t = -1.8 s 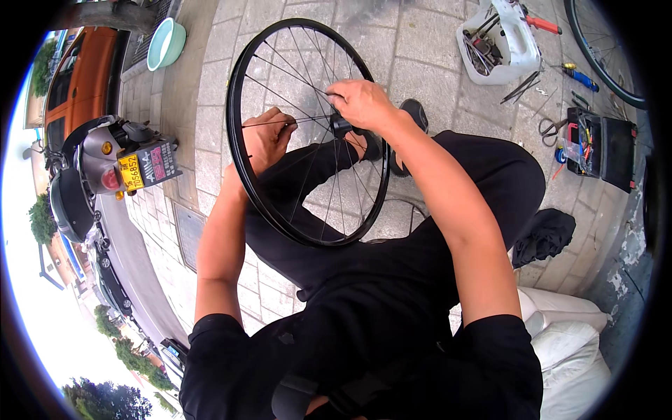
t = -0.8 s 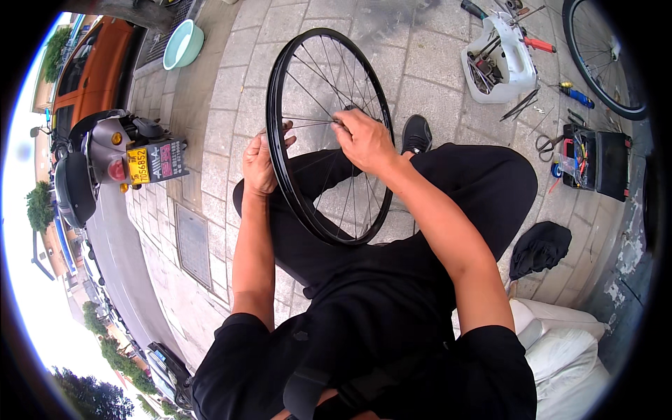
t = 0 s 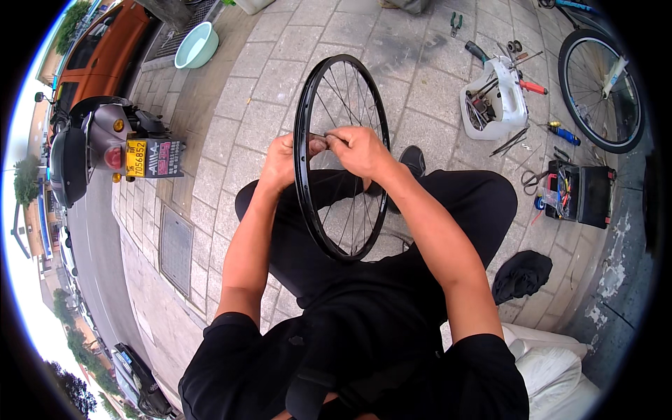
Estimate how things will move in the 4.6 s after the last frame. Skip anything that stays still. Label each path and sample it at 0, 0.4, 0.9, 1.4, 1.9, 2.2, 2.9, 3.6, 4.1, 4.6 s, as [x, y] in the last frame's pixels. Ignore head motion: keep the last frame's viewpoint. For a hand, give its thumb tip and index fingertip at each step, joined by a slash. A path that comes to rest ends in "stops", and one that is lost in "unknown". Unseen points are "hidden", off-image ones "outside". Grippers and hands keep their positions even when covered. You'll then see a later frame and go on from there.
black spoked bicycle wheel without tire: [342, 157] [345, 159] [350, 157] [351, 158] [346, 158] [346, 156] [347, 157] [354, 157] [364, 156] [361, 158]
left hand: [320, 146]/[322, 143] [317, 143]/[319, 143] [321, 135]/[314, 130] [323, 144]/[319, 139] [303, 117]/[304, 111] [306, 114]/[311, 110] [335, 99]/[341, 97] [343, 104]/[349, 100] [297, 158]/[317, 149] [310, 157]/[321, 149]
right hand: [330, 142]/[329, 136] [325, 149]/[333, 139] [325, 144]/[334, 132] [326, 126]/[330, 114] [321, 123]/[322, 119] [344, 117]/[343, 117] [343, 87]/[346, 88] [359, 86]/[365, 91] [357, 201]/[361, 192] [339, 177]/[344, 168]

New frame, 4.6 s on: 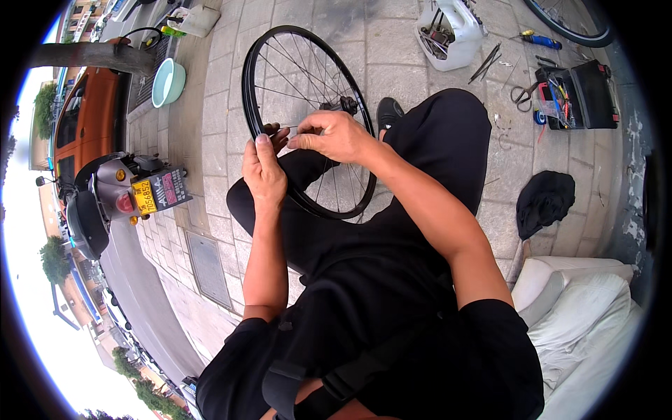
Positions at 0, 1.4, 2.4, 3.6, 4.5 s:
black spoked bicycle wheel without tire: [310, 122] [312, 131] [311, 127] [319, 131] [383, 112]
left hand: [260, 137]/[273, 127] [236, 115]/[256, 122] [253, 109]/[270, 115] [285, 121]/[288, 114] [415, 84]/[421, 76]
right hand: [293, 146]/[300, 136] [273, 107]/[272, 103] [293, 99]/[288, 93] [295, 119]/[301, 120] [425, 93]/[434, 64]

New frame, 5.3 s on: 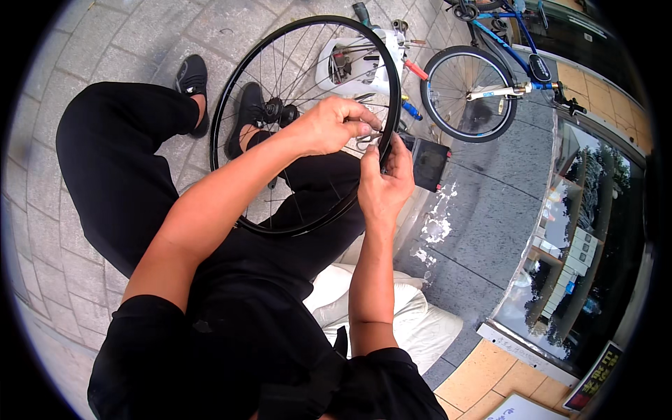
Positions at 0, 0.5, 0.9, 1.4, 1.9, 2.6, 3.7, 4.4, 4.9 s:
left hand: [368, 130]/[376, 128] [367, 132]/[376, 130] [369, 130]/[379, 127] [368, 129]/[378, 126] [366, 127]/[376, 125] [374, 125]/[381, 121] [370, 133]/[377, 133] [368, 131]/[372, 131] [356, 123]/[360, 119]
right hand: [373, 149]/[392, 135] [372, 150]/[390, 135] [371, 150]/[389, 135] [370, 147]/[388, 132] [370, 146]/[389, 132] [372, 146]/[392, 130] [376, 144]/[392, 132] [384, 141]/[385, 130] [356, 149]/[376, 129]

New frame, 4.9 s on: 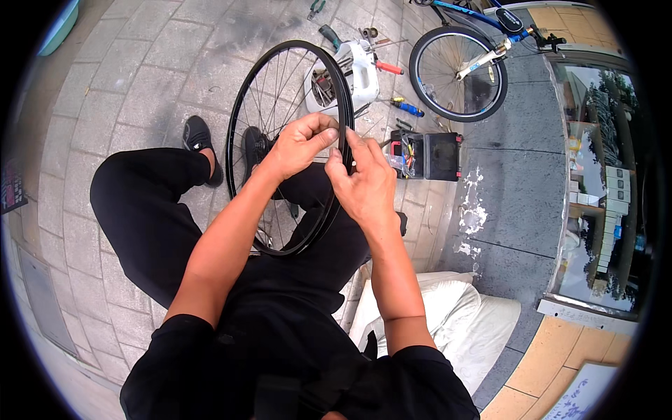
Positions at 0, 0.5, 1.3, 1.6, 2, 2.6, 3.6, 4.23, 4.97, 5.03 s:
left hand: [335, 133]/[339, 128] [324, 130]/[328, 127] [324, 130]/[328, 126] [323, 130]/[327, 128] [335, 136]/[339, 131] [337, 130]/[345, 129] [339, 134]/[344, 128] [348, 142]/[355, 128] [345, 133]/[349, 131] [346, 133]/[350, 132]
right hand: [337, 154]/[350, 132] [328, 153]/[347, 128] [329, 151]/[343, 128] [329, 151]/[345, 125] [336, 149]/[351, 124] [337, 151]/[356, 125] [336, 151]/[353, 125] [346, 151]/[368, 122] [342, 150]/[360, 125] [342, 151]/[359, 125]

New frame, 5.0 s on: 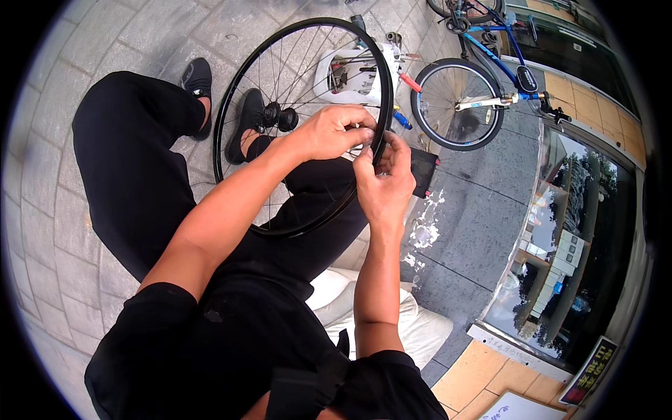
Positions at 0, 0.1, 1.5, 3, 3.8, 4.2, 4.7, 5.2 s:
black spoked bicycle wheel without tire: [302, 126] [302, 125] [302, 125] [316, 130] [314, 127] [308, 124] [302, 128] [302, 131]
left hand: [367, 134]/[370, 132] [367, 134]/[370, 134] [365, 130]/[369, 130] [341, 116]/[348, 113] [343, 120]/[348, 116] [346, 119]/[354, 118] [362, 132]/[368, 128] [366, 134]/[370, 130]
right hand: [365, 151]/[388, 134] [365, 152]/[387, 133] [360, 152]/[387, 131] [347, 145]/[377, 124] [348, 145]/[377, 122] [351, 145]/[379, 123] [374, 154]/[399, 137] [380, 154]/[404, 139]

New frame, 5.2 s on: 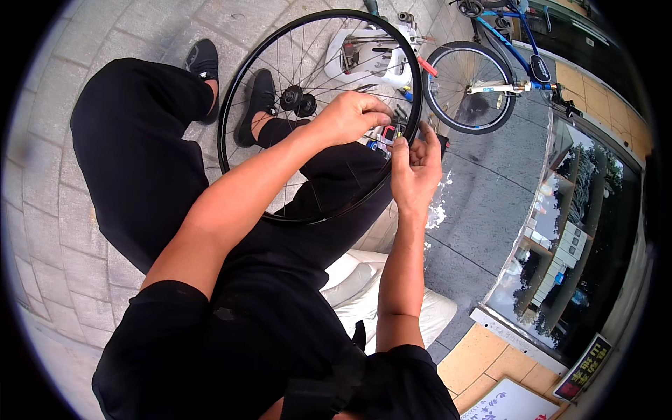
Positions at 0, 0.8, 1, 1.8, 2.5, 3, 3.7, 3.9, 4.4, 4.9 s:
black spoked bicycle wheel without tire: [318, 115] [321, 112] [320, 106] [267, 65] [254, 42] [245, 31] [223, 29] [183, 27] [209, 27] [263, 36]
thin black spoke: hidden hidden hidden hidden hidden hidden hidden hidden [336, 97] [349, 105]
left hand: [385, 120]/[388, 116] [387, 117]/[390, 110] [405, 112]/[399, 94] outside outside outside outside unknown
right hand: [400, 142]/[423, 127] [410, 135]/[426, 126] [409, 119]/[421, 108] [358, 167]/[356, 160] [325, 132]/[319, 134] [350, 107]/[346, 109] [349, 92]/[345, 96] [352, 91]/[349, 94] [347, 92]/[344, 97] [354, 101]/[350, 103]

